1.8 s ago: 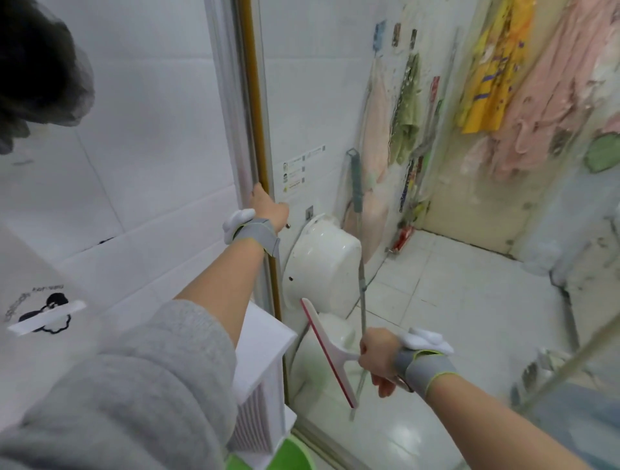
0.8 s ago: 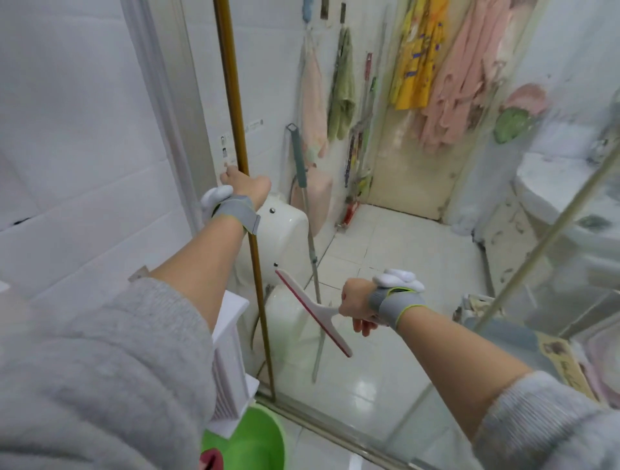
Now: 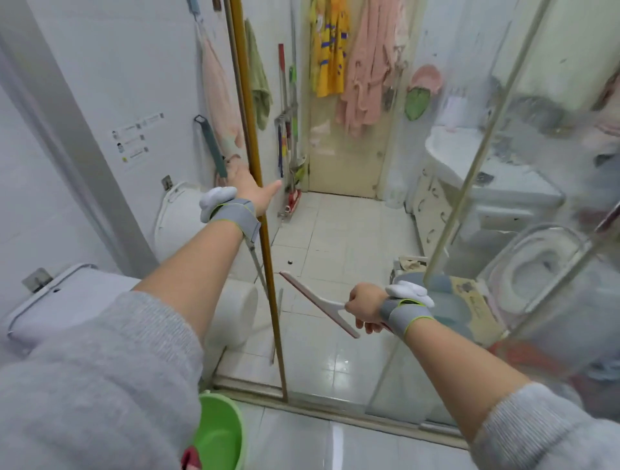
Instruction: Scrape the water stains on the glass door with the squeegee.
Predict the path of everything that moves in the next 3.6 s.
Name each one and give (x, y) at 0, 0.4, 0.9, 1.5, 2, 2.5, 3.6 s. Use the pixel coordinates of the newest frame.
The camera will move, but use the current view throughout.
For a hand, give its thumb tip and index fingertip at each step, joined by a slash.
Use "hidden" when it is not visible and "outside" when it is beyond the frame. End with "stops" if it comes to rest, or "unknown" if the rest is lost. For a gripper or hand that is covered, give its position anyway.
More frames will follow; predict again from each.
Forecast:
white squeegee with red blade: (326, 306) (375, 304) (432, 311) outside hidden hidden hidden
sliding glass door with gold edge: (397, 194) (463, 214) (533, 236) outside stops
left hand: (279, 179)/(248, 171) (332, 180)/(321, 180) (400, 185)/(391, 187) (474, 72)/(465, 86) outside unknown
right hand: (355, 307)/(357, 321) (405, 310)/(406, 328) (447, 319)/(470, 334) outside unknown

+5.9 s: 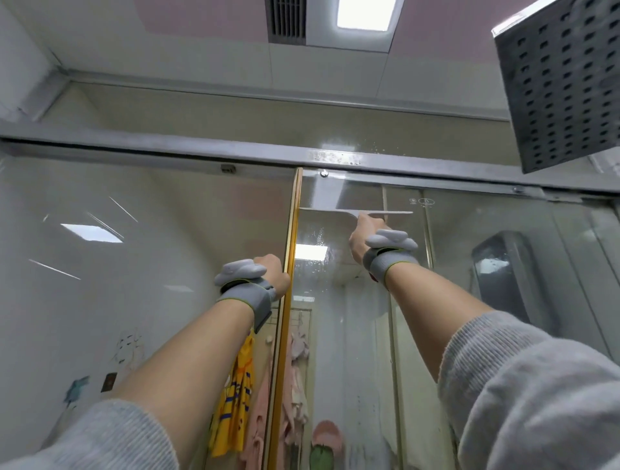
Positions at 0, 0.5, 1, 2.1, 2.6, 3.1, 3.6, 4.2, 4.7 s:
white squeegee with red blade: (356, 214) (358, 333) outside outside (444, 347) (451, 197) (449, 211) (456, 357) outside
left hand: (281, 274)/(274, 289) (279, 382)/(269, 396) outside outside (376, 424)/(367, 445) (392, 268)/(385, 284) (380, 281)/(372, 294) (378, 434)/(372, 461) outside
right hand: (366, 236)/(363, 233) (367, 374)/(367, 338) outside outside (471, 394)/(456, 358) (463, 219)/(459, 208) (452, 233)/(450, 232) (471, 413)/(460, 357) outside

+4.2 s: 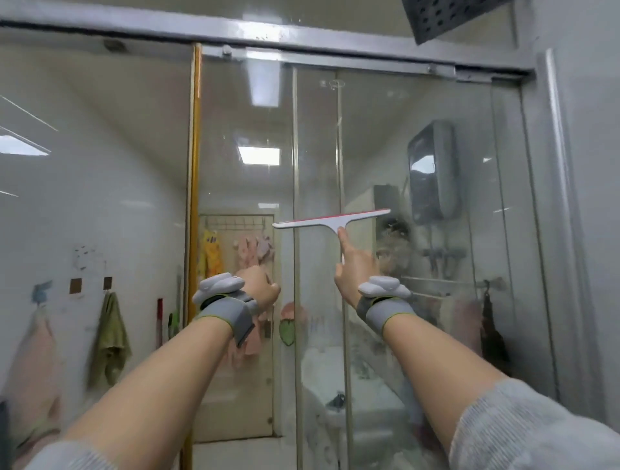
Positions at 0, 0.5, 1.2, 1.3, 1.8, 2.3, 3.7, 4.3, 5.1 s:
white squeegee with red blade: (335, 223) (342, 383) (372, 433) (381, 392) (422, 221) (440, 114) (428, 274) (438, 448) (435, 416)
left hand: (271, 282)/(259, 296) (283, 444)/outside outside (301, 448)/outside (359, 289)/(347, 303) (379, 190)/(371, 202) (368, 328)/(359, 345) outside outside
right hand: (340, 261)/(339, 223) (354, 445)/(347, 388) outside/(382, 434) (401, 449)/(391, 393) (446, 255)/(437, 230) (451, 137)/(444, 119) (441, 318)/(434, 278) outside/(448, 455) outside

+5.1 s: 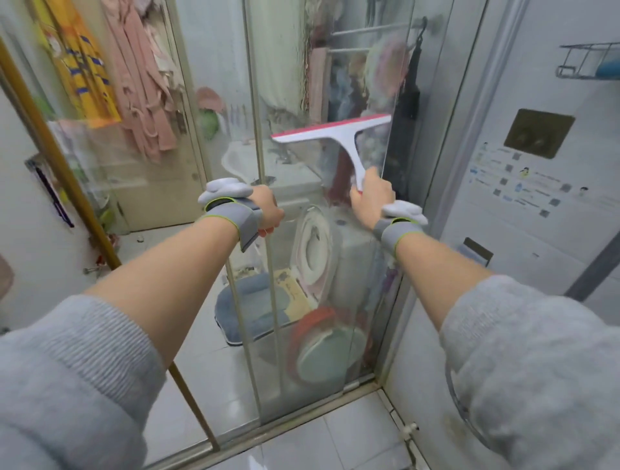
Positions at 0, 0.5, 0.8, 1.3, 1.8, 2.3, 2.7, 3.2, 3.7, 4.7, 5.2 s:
white squeegee with red blade: (342, 136) (343, 87) (336, 166) (336, 277) (327, 327) (319, 354) (318, 374) (359, 395) (367, 404) (236, 264) (235, 270)
left hand: (278, 210)/(271, 229) (291, 194)/(286, 210) (301, 241)/(297, 255) (303, 334)/(296, 346) (299, 383)/(296, 393) (292, 408)/(290, 419) (292, 414)/(291, 425) (314, 409)/(309, 419) (329, 417)/(325, 425) (194, 333)/(189, 347) (208, 330)/(203, 338)
right hand: (354, 186)/(366, 185) (351, 142)/(360, 137) (345, 213)/(352, 209) (342, 312)/(347, 311) (330, 355)/(332, 354) (322, 383)/(324, 381) (323, 403)/(326, 400) (365, 415)/(365, 414) (381, 429)/(378, 430) (236, 290)/(248, 269) (239, 296)/(249, 282)

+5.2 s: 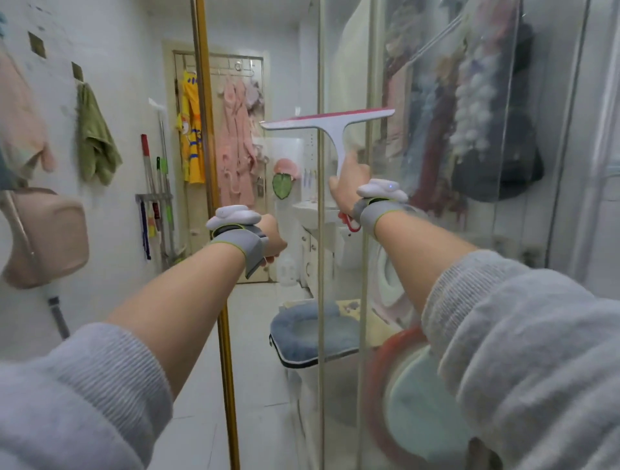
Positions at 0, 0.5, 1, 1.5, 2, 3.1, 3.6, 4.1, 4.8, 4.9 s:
white squeegee with red blade: (333, 126) (337, 323) (336, 428) outside (318, 411) (284, 67) (287, 119) (289, 163) (288, 178) (286, 198)
left hand: (280, 239)/(272, 253) (296, 381)/(290, 397) outside outside (274, 454)/outside unknown
right hand: (332, 173)/(344, 165) (340, 376)/(351, 369) outside outside (343, 451)/(348, 459) (264, 105)/(292, 98) unknown

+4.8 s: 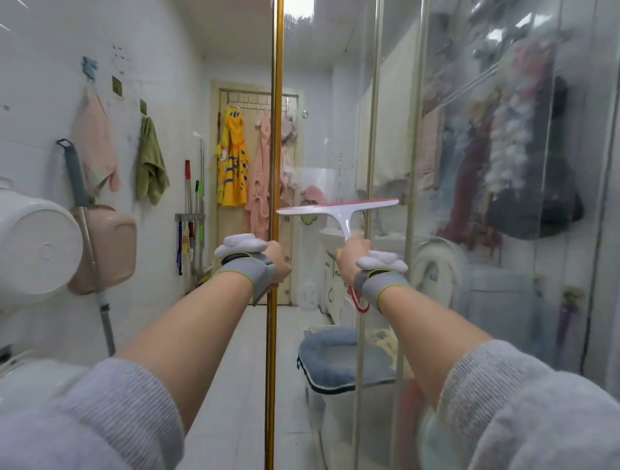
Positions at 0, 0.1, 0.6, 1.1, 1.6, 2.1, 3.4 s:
white squeegee with red blade: (341, 212) (339, 230) (330, 425) outside outside outside outside
left hand: (290, 266)/(276, 278) (293, 287)/(274, 299) (272, 463)/outside outside outside outside outside
right hand: (341, 255)/(340, 242) (344, 265)/(351, 261) outside outside outside outside outside

